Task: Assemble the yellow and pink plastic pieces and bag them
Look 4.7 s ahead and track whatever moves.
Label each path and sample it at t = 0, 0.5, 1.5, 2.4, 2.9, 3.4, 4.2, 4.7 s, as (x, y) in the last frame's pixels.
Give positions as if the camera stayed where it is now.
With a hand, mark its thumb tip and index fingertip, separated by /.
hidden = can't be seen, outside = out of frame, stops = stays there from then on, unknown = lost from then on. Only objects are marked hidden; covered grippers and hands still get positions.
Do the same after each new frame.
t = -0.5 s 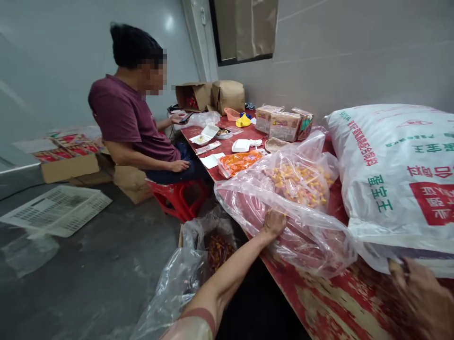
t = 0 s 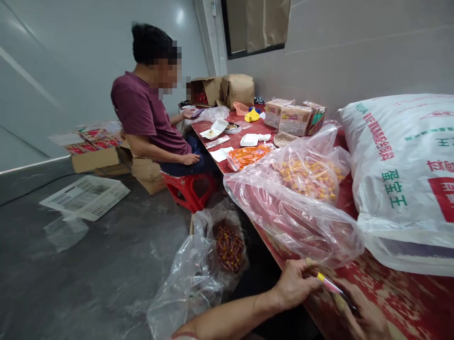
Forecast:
yellow and pink plastic piece: (326, 280) (350, 311) (282, 260) hidden hidden hidden hidden hidden
small clear plastic tube: (340, 293) (361, 323) (292, 261) hidden hidden hidden hidden hidden
yellow and pink plastic piece: hidden hidden hidden hidden hidden hidden (340, 276) (356, 304)
small clear plastic tube: hidden hidden hidden hidden hidden (366, 271) (374, 308) (369, 319)
left hand: (326, 288)/(330, 276) (339, 311)/(355, 318) (285, 264)/(287, 259) unknown
right hand: (337, 299)/(330, 282) (358, 321)/(351, 315) (374, 267)/(365, 266) (367, 281)/(373, 272) (366, 282)/(371, 274) (367, 282)/(367, 270) (377, 313)/(379, 307) (357, 313)/(356, 303)

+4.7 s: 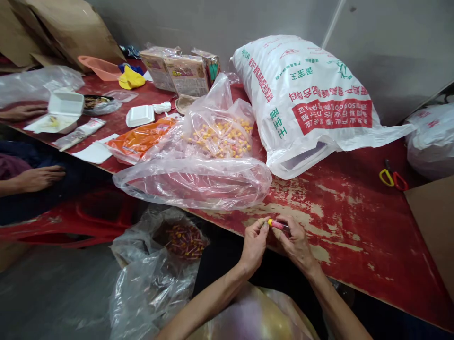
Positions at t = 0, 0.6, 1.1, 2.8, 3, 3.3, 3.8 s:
yellow and pink plastic piece: (275, 224) (285, 219) (230, 228) hidden hidden hidden hidden
small clear plastic tube: (283, 227) (256, 224) (235, 222) hidden hidden hidden hidden
yellow and pink plastic piece: hidden hidden hidden hidden hidden (243, 203) (270, 219)
small clear plastic tube: hidden hidden hidden (268, 201) (267, 203) (257, 207) (277, 223)
left hand: (272, 222)/(276, 220) (267, 221)/(270, 213) (230, 228)/(234, 227) unknown
right hand: (276, 229)/(275, 222) (285, 218)/(288, 225) (280, 192)/(276, 193) (269, 200)/(272, 197) (266, 204)/(270, 200) (258, 211)/(256, 203) (271, 221)/(269, 217)

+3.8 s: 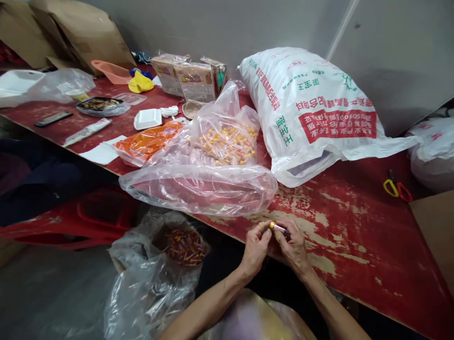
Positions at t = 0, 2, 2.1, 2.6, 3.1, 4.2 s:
yellow and pink plastic piece: hidden hidden hidden (258, 220) (261, 223) (274, 233)
small clear plastic tube: hidden (287, 198) (280, 205) (274, 222) (277, 224) (286, 234)
left hand: (273, 231)/(278, 223) (217, 175)/(214, 176) (221, 184)/(219, 183) (254, 220)/(253, 217) (259, 224)/(257, 221) (269, 227)/(268, 220)
right hand: (277, 229)/(275, 224) (289, 197)/(292, 193) (281, 205)/(284, 201) (278, 225)/(279, 220) (285, 227)/(278, 218) (280, 238)/(281, 231)

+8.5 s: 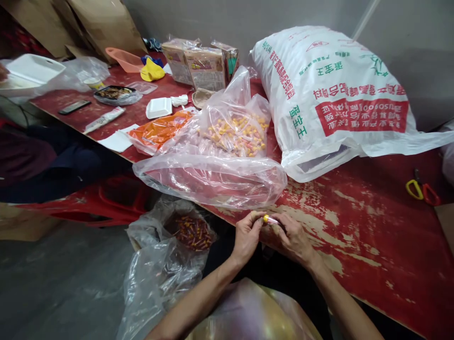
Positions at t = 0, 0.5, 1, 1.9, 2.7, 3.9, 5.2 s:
large clear plastic bag of yellow and pink pieces: (219, 153) (219, 153) (219, 153) (207, 160) (207, 147) (218, 148) (216, 151)
yellow and pink plastic piece: (270, 220) (306, 232) hidden hidden hidden hidden hidden
left hand: (266, 219)/(268, 216) (284, 233)/(290, 222) (273, 241)/(276, 229) (202, 149)/(204, 138) (231, 142)/(234, 129) (231, 170)/(235, 160) (197, 164)/(181, 156)
right hand: (275, 225)/(268, 220) (304, 235)/(310, 237) unknown

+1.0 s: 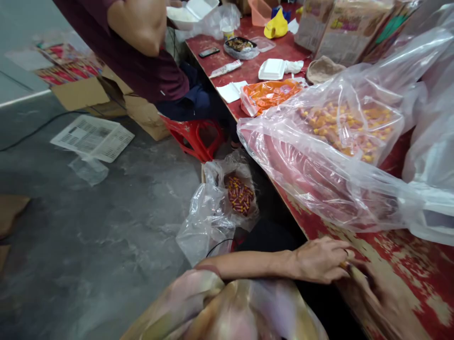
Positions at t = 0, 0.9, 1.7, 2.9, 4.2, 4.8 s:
large clear plastic bag of yellow and pink pieces: (333, 156) (318, 145) (320, 130) (323, 136) (323, 138) (342, 134)
left hand: (346, 270)/(356, 261) (311, 129)/(322, 118) (362, 136)/(380, 122) (327, 167)/(339, 158) (292, 142)/(282, 127) (293, 103)/(299, 102)

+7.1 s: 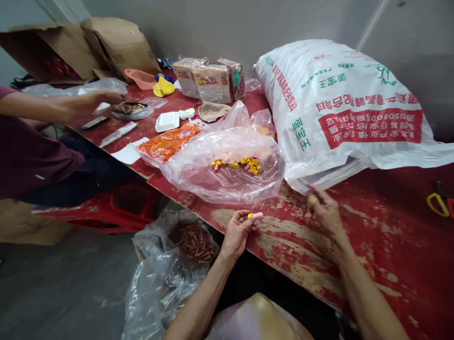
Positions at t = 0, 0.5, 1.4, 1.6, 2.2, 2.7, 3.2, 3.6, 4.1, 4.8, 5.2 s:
yellow and pink plastic piece: (255, 215) (280, 239) (275, 240) (273, 240) hidden hidden hidden hidden hidden hidden hidden
small clear plastic tube: (306, 187) (287, 244) (281, 243) (279, 243) hidden hidden hidden hidden hidden hidden hidden
yellow and pink plastic piece: hidden hidden hidden hidden hidden hidden (252, 195) (271, 222) (298, 238) (262, 234) hidden
small clear plastic tube: hidden hidden hidden hidden hidden (304, 200) (275, 218) (279, 227) (275, 231) (270, 236) hidden
left hand: (255, 219)/(249, 213) (276, 242)/(279, 232) (282, 238)/(285, 232) (274, 241)/(278, 236) (196, 214)/(201, 212) (220, 165)/(223, 166) (251, 195)/(249, 192) (268, 222)/(272, 219) (279, 238)/(284, 229) (262, 234)/(265, 228) (193, 230)/(195, 226)
right hand: (309, 196)/(305, 188) (282, 242)/(277, 238) (304, 235)/(302, 241) (286, 235)/(279, 237) (304, 174)/(312, 171) (301, 204)/(301, 197) (275, 221)/(273, 212) (275, 227)/(272, 222) (298, 239)/(297, 241) (287, 225)/(280, 223) (319, 169)/(325, 168)

